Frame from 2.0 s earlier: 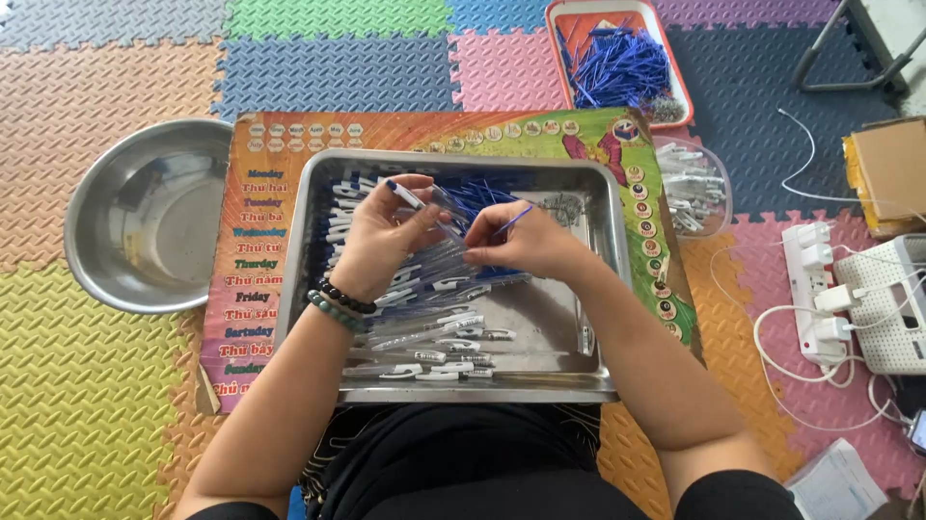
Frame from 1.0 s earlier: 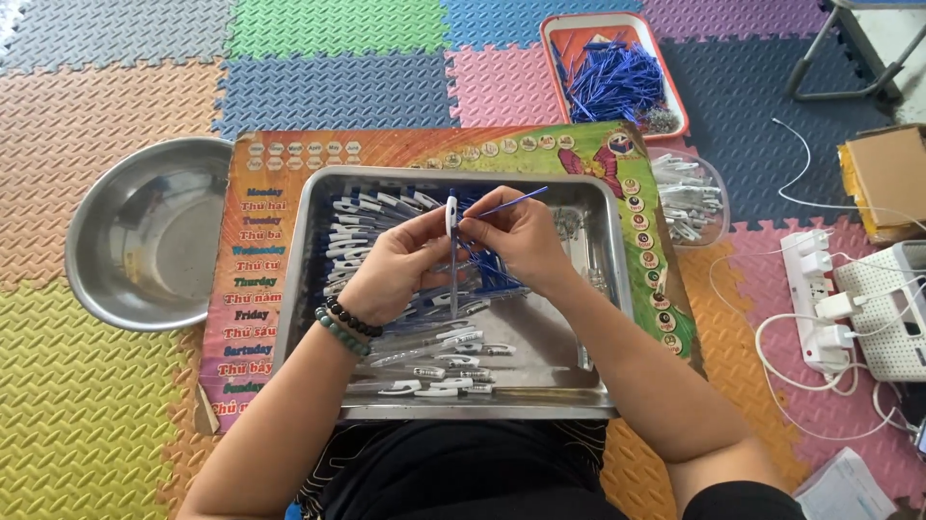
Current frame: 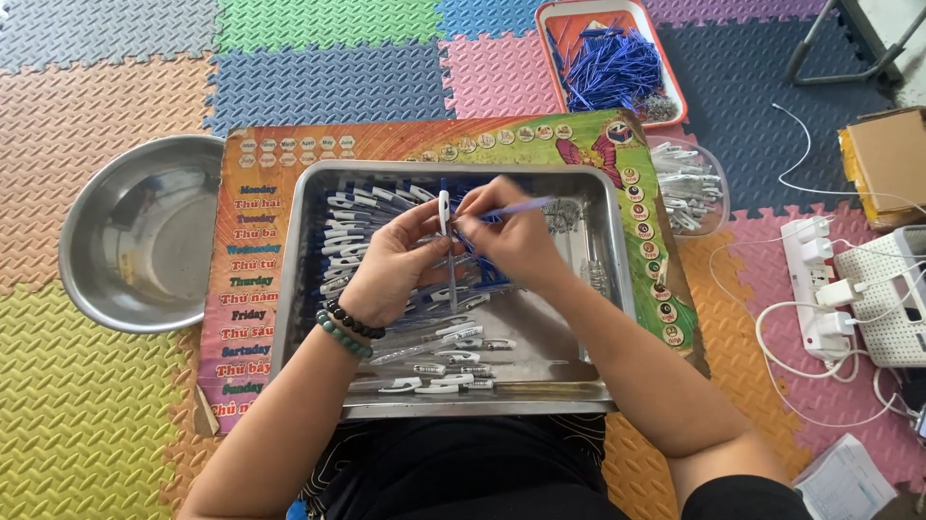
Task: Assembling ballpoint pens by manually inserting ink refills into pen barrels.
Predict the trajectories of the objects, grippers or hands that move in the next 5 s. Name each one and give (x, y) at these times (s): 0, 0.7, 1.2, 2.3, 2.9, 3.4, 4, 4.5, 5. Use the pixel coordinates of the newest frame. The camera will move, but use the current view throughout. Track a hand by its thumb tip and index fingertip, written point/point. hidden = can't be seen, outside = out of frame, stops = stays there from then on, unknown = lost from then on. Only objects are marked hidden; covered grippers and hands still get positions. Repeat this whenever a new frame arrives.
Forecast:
clear pen barrel with white clip: (449, 247) (461, 266) (460, 274) (456, 275) (455, 278) (455, 283) (428, 265) (415, 270) (429, 284)
blue ink refill: (506, 211) (526, 191) (526, 195) (528, 196) (530, 193) (542, 188) (504, 210) (522, 197) (540, 182)
blue ink refill with spring: hidden hidden hidden hidden hidden hidden hidden (470, 210) (512, 166)
left hand: (449, 240)/(444, 200) (460, 262)/(472, 226) (462, 268)/(473, 231) (458, 266)/(469, 231) (456, 270)/(469, 233) (453, 275)/(467, 240) (434, 236)/(452, 219) (424, 232)/(442, 217) (436, 250)/(452, 219)
right hand: (461, 219)/(470, 214) (484, 193)/(473, 199) (481, 198)/(477, 206) (480, 198)/(474, 198) (483, 201)/(479, 204) (495, 188)/(487, 180) (469, 200)/(457, 230) (498, 178)/(480, 193) (497, 178)/(492, 182)

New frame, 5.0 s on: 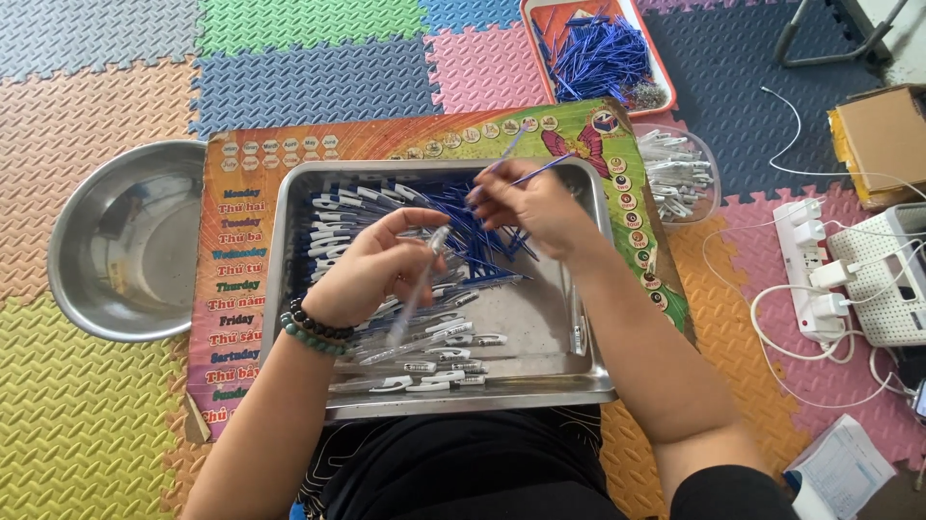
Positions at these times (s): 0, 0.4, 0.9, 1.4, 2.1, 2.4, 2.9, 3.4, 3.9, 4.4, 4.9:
clear pen barrel with white clip: (420, 283) (421, 339) (415, 338) (415, 338) (415, 338) (415, 338) (415, 338) (415, 338) hidden hidden hidden
clear pen barrel with white clip: hidden hidden hidden (423, 219) (427, 249) (433, 246) (438, 247) (438, 245) (440, 247) (444, 248) (446, 262)
blue ink refill: (528, 176) (555, 163) (531, 195) (502, 233) (488, 186) (487, 193) (485, 200) (474, 214) (491, 199) (480, 221) (487, 195)
blue ink refill with spring: (499, 162) (551, 149) hidden hidden hidden hidden hidden hidden hidden hidden hidden
left hand: (425, 249)/(441, 217) (443, 329)/(451, 319) (427, 257)/(434, 247) (389, 200)/(408, 199) (429, 248)/(426, 197) (435, 243)/(438, 196) (436, 241)/(438, 196) (435, 239)/(431, 193) (438, 242)/(441, 196) (444, 242)/(441, 196) (453, 253)/(456, 224)
right hand: (484, 174)/(480, 178) (546, 181)/(554, 181) (491, 268)/(489, 258) (472, 280)/(470, 272) (455, 217)/(457, 212) (443, 220)/(447, 210) (438, 221)/(445, 216) (431, 223)/(438, 221) (441, 223)/(451, 214) (444, 231)/(446, 228) (455, 202)/(454, 208)

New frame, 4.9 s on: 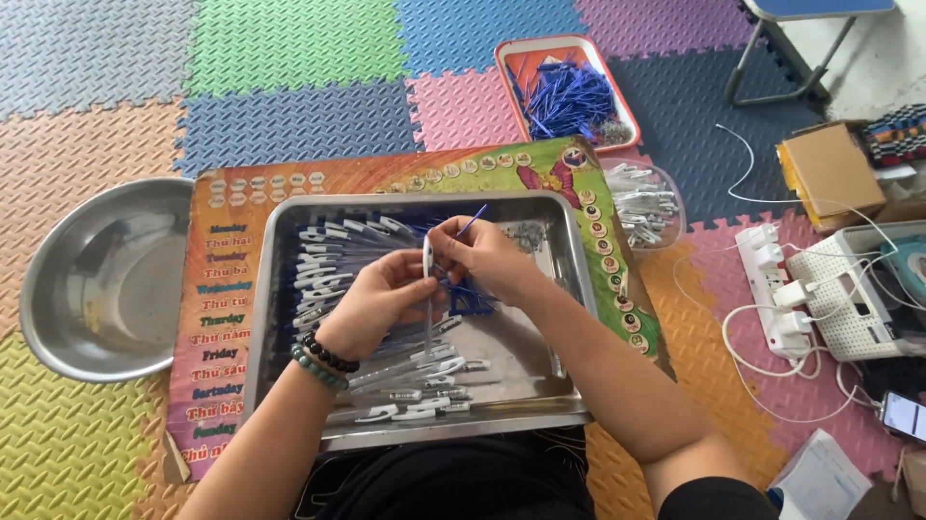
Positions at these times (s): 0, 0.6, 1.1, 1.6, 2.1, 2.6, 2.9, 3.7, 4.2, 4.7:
clear pen barrel with white clip: (428, 292) (428, 298) (431, 308) (429, 306) (403, 290) (383, 278) (381, 278) (418, 357) (400, 372) (401, 383)
blue ink refill: (466, 227) (484, 233) (508, 215) (477, 239) (464, 251) (479, 237) (482, 236) (532, 188) (488, 215) (490, 227)
blue ink refill with spring: hidden hidden hidden hidden hidden (434, 238) (445, 229) (525, 192) hidden hidden
blue pen plunger: hidden (444, 239) (464, 224) hidden hidden hidden hidden hidden hidden hidden
left hand: (435, 282)/(437, 255) (436, 287)/(437, 258) (438, 295)/(447, 270) (431, 294)/(431, 256) (410, 265)/(418, 259) (392, 253)/(402, 251) (388, 252)/(400, 251) (427, 352)/(430, 344) (412, 367)/(415, 354) (390, 298)/(389, 289)
right hand: (436, 234)/(435, 240) (441, 225)/(445, 240) (478, 195)/(462, 199) (438, 242)/(444, 240) (429, 238)/(422, 268) (449, 219)/(433, 230) (451, 222)/(438, 229) (523, 186)/(527, 197) (481, 220)/(494, 223) (467, 227)/(474, 230)

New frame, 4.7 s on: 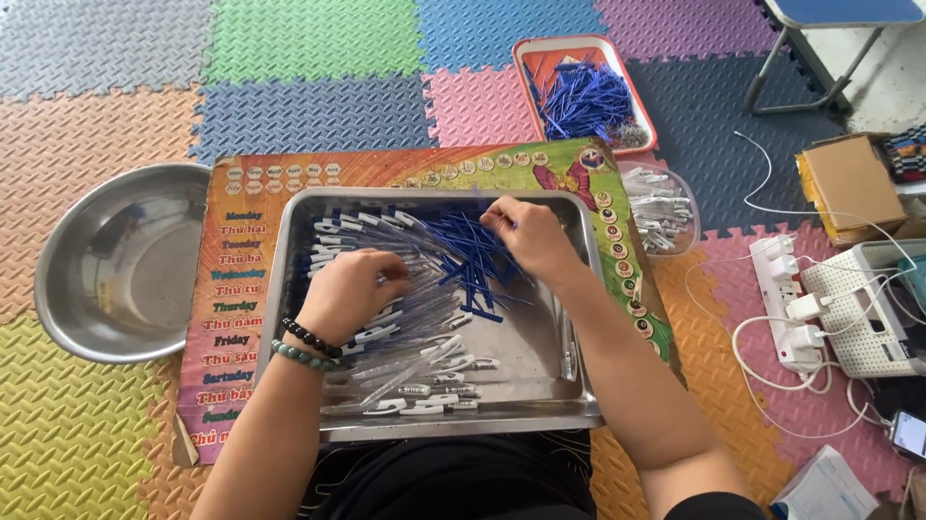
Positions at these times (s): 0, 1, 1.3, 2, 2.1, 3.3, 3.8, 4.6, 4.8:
clear pen barrel with white clip: hidden (389, 229) (379, 227) (427, 264) (431, 264) (437, 266) (443, 281) (448, 298) (445, 297)
blue ink refill: (506, 221) (469, 249) (457, 258) (474, 216) (485, 220) (470, 235) (487, 219) (521, 211) (522, 209)
blue pen plunger: hidden hidden (341, 190) hidden hidden hidden hidden (473, 227) (473, 223)
left hand: (403, 287)/(402, 278) (382, 244)/(378, 243) (375, 226)/(374, 211) (431, 261)/(431, 230) (434, 261)/(434, 230) (440, 261)/(434, 232) (448, 278)/(447, 251) (446, 293)/(456, 273) (450, 293)/(460, 266)
right hand: (484, 220)/(490, 223) (435, 248)/(437, 246) (421, 270)/(420, 267) (461, 218)/(459, 220) (454, 229)/(453, 227) (439, 244)/(446, 238) (458, 227)/(456, 223) (485, 196)/(467, 201) (489, 193)/(470, 194)

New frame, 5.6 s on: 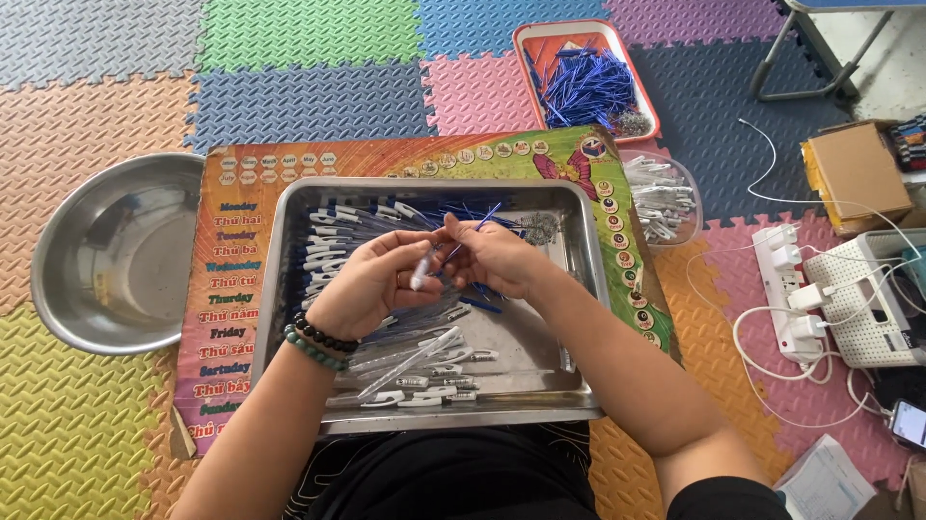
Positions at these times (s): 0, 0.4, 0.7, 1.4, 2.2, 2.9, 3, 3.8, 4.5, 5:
clear pen barrel with white clip: (422, 269) (396, 270) (399, 271) (410, 288) (411, 330) hidden hidden hidden hidden hidden
blue ink refill: (475, 230) (500, 214) (485, 225) (530, 190) hidden hidden hidden (481, 197) (477, 210) (478, 216)
blue ink refill with spring: hidden (451, 223) (450, 221) (488, 197) hidden hidden hidden hidden hidden hidden
left hand: (420, 245)/(431, 236) (407, 241)/(424, 230) (407, 242)/(424, 231) (417, 257)/(427, 223) (422, 340)/(427, 333) (380, 238)/(387, 225) (369, 223)/(380, 219) (410, 241)/(409, 208) (430, 253)/(432, 214) (429, 254)/(429, 213)
right hand: (447, 212)/(435, 239) (470, 198)/(462, 201) (455, 213)/(444, 220) (509, 171)/(504, 182) (479, 203)/(483, 200) (426, 286)/(432, 281) (426, 292)/(435, 281) (457, 220)/(456, 218) (441, 235)/(446, 225) (436, 237)/(443, 229)

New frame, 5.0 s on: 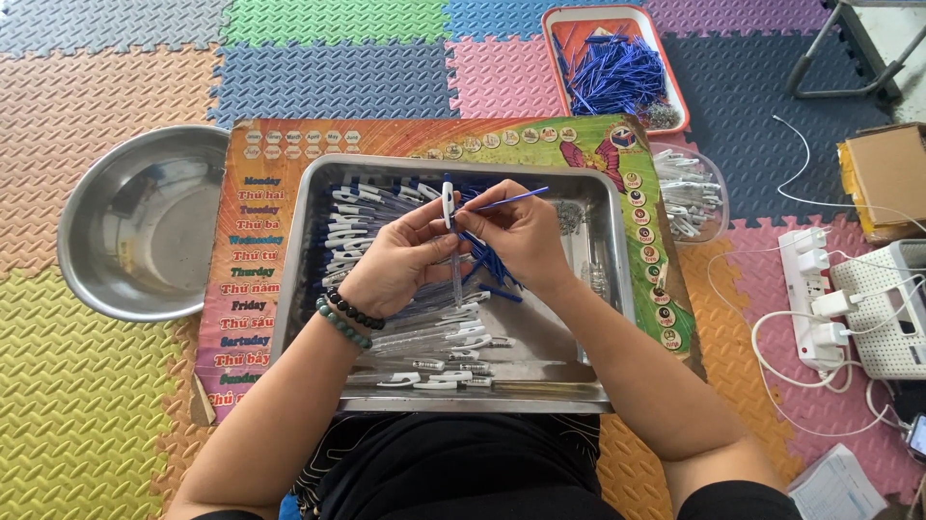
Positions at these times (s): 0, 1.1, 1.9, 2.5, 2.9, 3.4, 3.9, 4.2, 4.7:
clear pen barrel with white clip: (453, 243) (465, 262) (456, 273) (438, 244) (417, 252) (443, 280) (438, 320) (429, 325) (421, 330)
blue ink refill: (505, 201) (535, 187) (544, 184) (497, 213) (537, 190) (574, 176) (571, 186) (576, 184) (539, 205)
blue ink refill with spring: hidden hidden hidden hidden (475, 201) (533, 171) (543, 172) (552, 171) hidden
left hand: (453, 238)/(454, 196) (467, 262)/(476, 233) (461, 267)/(469, 240) (441, 225)/(456, 217) (426, 224)/(448, 207) (450, 261)/(457, 217) (439, 331)/(449, 316) (440, 338)/(446, 321) (403, 233)/(405, 211)
right hand: (461, 221)/(468, 213) (482, 190)/(486, 202) (505, 186)/(498, 191) (472, 198)/(456, 225) (502, 174)/(487, 181) (518, 177)/(517, 173) (531, 184)/(531, 193) (542, 177)/(543, 186) (504, 220)/(509, 205)

